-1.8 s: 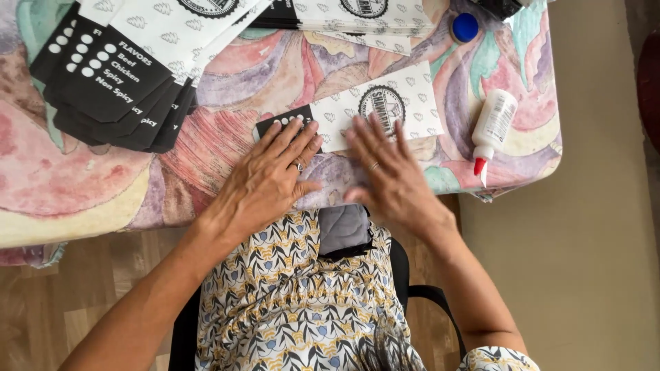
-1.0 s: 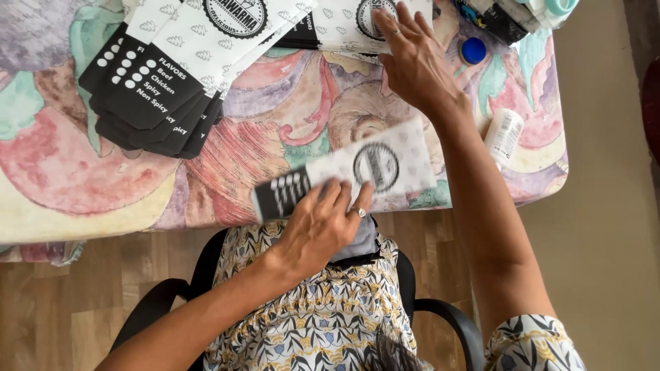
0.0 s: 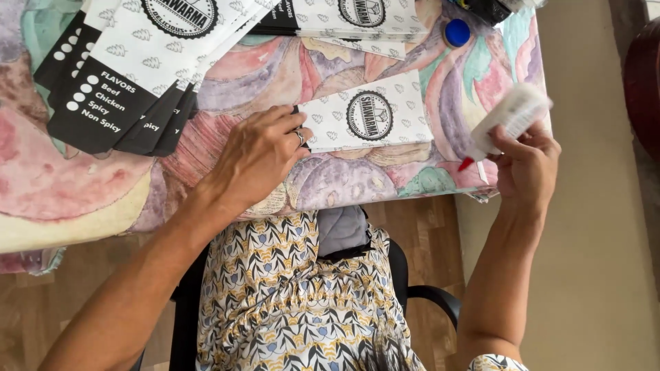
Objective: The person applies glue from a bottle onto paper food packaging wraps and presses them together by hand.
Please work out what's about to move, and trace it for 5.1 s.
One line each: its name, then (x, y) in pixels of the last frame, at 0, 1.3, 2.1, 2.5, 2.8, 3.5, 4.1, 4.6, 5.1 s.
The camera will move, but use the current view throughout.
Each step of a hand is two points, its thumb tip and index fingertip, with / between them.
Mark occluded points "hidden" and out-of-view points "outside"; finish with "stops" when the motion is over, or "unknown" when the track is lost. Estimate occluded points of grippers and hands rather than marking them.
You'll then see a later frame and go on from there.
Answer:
white glue bottle with red tip: (508, 121) (491, 132) (311, 144) (484, 116) (479, 115) (482, 121) stops
black and white shawarma wrap: (340, 118) (343, 120) (340, 119) (334, 125) (334, 123) (338, 118) (331, 121) (334, 124) (322, 153)
left hand: (305, 155)/(309, 137) (299, 123)/(292, 122) (308, 114)/(299, 121) (296, 156)/(296, 151) (289, 159)/(292, 155) (286, 176)/(295, 159) (317, 150)/(312, 117) (336, 173)/(325, 125) (279, 160)/(264, 193)
right hand: (494, 129)/(501, 117) (484, 133)/(503, 138) (309, 157)/(322, 143) (507, 108)/(494, 112) (479, 105)/(482, 103) (314, 153)/(300, 127) (385, 135)/(385, 88) (391, 100)/(388, 63) (352, 44)/(345, 14)

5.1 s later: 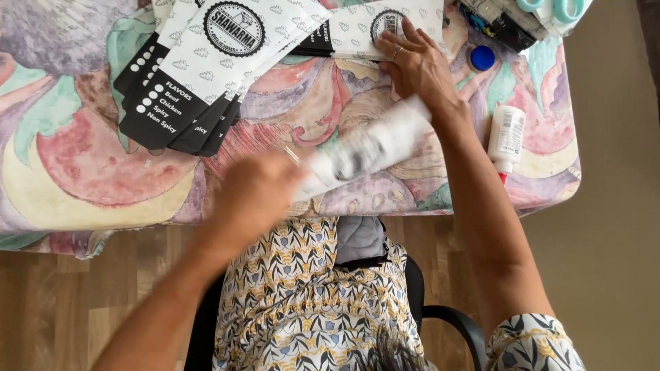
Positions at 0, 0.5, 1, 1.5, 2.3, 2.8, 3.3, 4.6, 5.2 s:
white glue bottle with red tip: (506, 140) (499, 136) (536, 142) (463, 142) (466, 150) (373, 145) (442, 126) (499, 135) (499, 135)
black and white shawarma wrap: (345, 160) (207, 60) (203, 68) stops
black and white shawarma wrap: (361, 29) (361, 125) (365, 124) (368, 127) (362, 125) (362, 122) (359, 129) (362, 127) (365, 126)
left hand: (306, 164)/(290, 193) (217, 69)/(231, 54) (331, 137)/(318, 146) (325, 121)/(320, 121) (325, 118)/(318, 122) (328, 115)/(323, 121) (329, 134)/(336, 127) (303, 160)/(304, 161) (330, 149)/(313, 155)
right hand: (378, 64)/(374, 37) (488, 121)/(488, 113) (530, 147)/(553, 139) (455, 150)/(478, 137) (458, 154)/(486, 161) (366, 152)/(389, 142) (446, 126)/(454, 119) (420, 150)/(411, 150) (388, 143)/(405, 82)

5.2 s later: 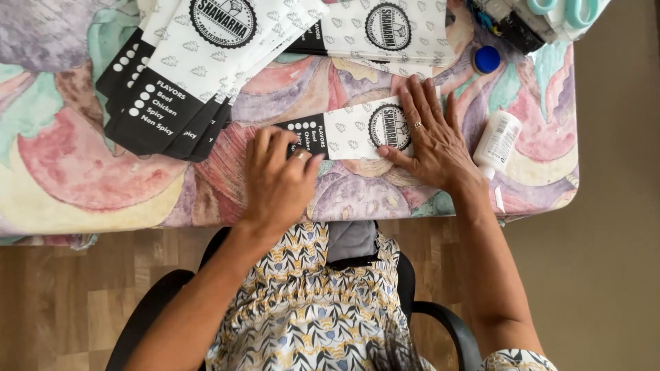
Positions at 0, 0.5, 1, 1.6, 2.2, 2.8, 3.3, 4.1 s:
white glue bottle with red tip: (496, 144) (496, 144) (496, 144) (496, 144) (500, 148) (424, 157) (454, 156) (453, 159)
black and white shawarma wrap: (359, 131) (355, 138) (350, 136) (334, 179) (205, 47) stops
black and white shawarma wrap: (357, 27) (357, 27) (357, 27) (364, 89) (348, 139) (347, 140) (348, 136) (348, 133)
left hand: (322, 153)/(305, 158) (323, 157)/(288, 115) (327, 161)/(299, 113) (292, 166)/(291, 160) (314, 161)/(310, 148) (311, 143)/(308, 140) (305, 133)/(303, 133) (306, 134)/(296, 139)
right hand: (381, 149)/(402, 85) (373, 159)/(403, 89) (476, 113)/(465, 67) (389, 123)/(385, 97) (479, 152)/(497, 144) (412, 172)/(441, 146) (440, 163)/(467, 148) (443, 165)/(469, 152)

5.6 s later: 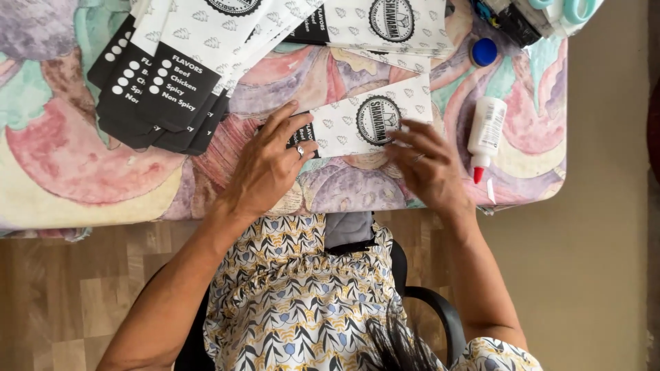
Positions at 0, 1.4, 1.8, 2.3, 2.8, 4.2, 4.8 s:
white glue bottle with red tip: (486, 132) (486, 132) (486, 132) (486, 132) (486, 132) (486, 132) (514, 146)
black and white shawarma wrap: (346, 127) (344, 127) (342, 126) (343, 126) (363, 126) (183, 11) (184, 22)
black and white shawarma wrap: (360, 21) (360, 21) (360, 21) (360, 21) (360, 21) (360, 21) (360, 129)
left hand: (311, 152)/(310, 147) (300, 162)/(298, 164) (333, 142)/(319, 108) (318, 158)/(282, 107) (368, 210)/(317, 140) (163, 3)/outside (333, 157)/(328, 155)
right hand: (381, 148)/(379, 147) (354, 145)/(355, 95) (351, 152)/(351, 91) (379, 146)/(422, 74) (399, 70)/(401, 41) (485, 133)/(526, 112) (519, 153)/(538, 140)

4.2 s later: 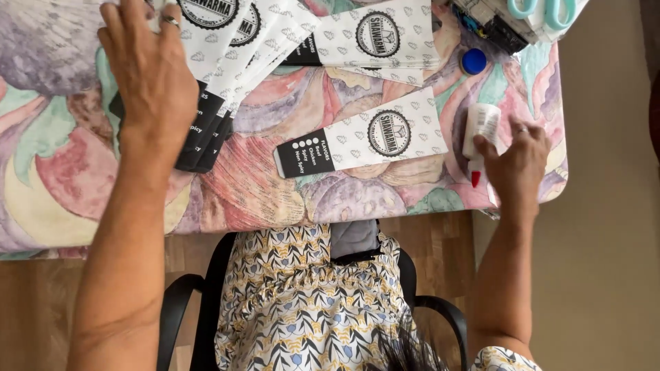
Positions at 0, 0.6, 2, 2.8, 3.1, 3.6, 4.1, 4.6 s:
white glue bottle with red tip: (481, 136) (506, 150) (373, 166) (478, 149) (493, 154) stops
black and white shawarma wrap: (361, 140) (358, 141) (358, 141) (362, 145) (358, 144) (355, 142) (348, 146) (355, 148)
left hand: (167, 41)/(167, 4) (329, 170)/(325, 168) (323, 143)/(317, 145) (334, 171)/(325, 170) (332, 177)/(326, 171) (325, 176)/(327, 174) (304, 191)/(286, 189) (370, 225)/(366, 155)
right hand: (478, 139)/(516, 117) (511, 157)/(530, 143) (368, 175)/(394, 158) (492, 144)/(499, 138) (498, 138)/(506, 129) (407, 158)/(406, 161) (360, 158)/(368, 108) (446, 129)/(449, 89)

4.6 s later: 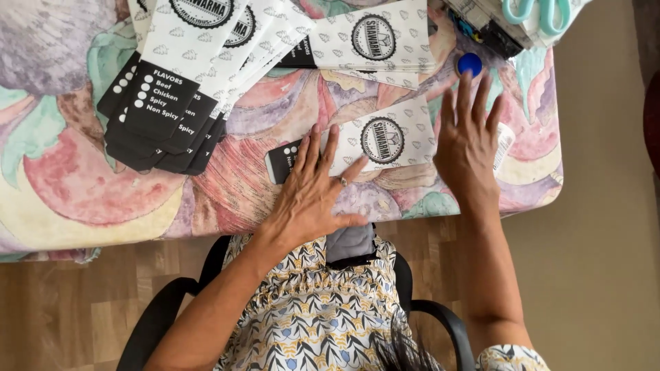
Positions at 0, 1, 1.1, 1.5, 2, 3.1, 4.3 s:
white glue bottle with red tip: (498, 149) (491, 150) (489, 152) (514, 157) (483, 159) (377, 170) (472, 145)
black and white shawarma wrap: (353, 146) (182, 76) stops
black and white shawarma wrap: (343, 41) (343, 41) (348, 134) (348, 144) stops
left hand: (368, 223)/(364, 153) (256, 107)/(275, 107) (320, 165)/(320, 146) (326, 168)/(311, 171) (317, 147)/(315, 145) (318, 140)/(313, 141) (312, 180)/(317, 180)
right hand: (444, 128)/(446, 89) (485, 145)/(523, 124) (478, 149)/(505, 144) (511, 162)/(534, 160) (476, 164)/(504, 157) (368, 174)/(393, 159) (343, 215)/(341, 161)

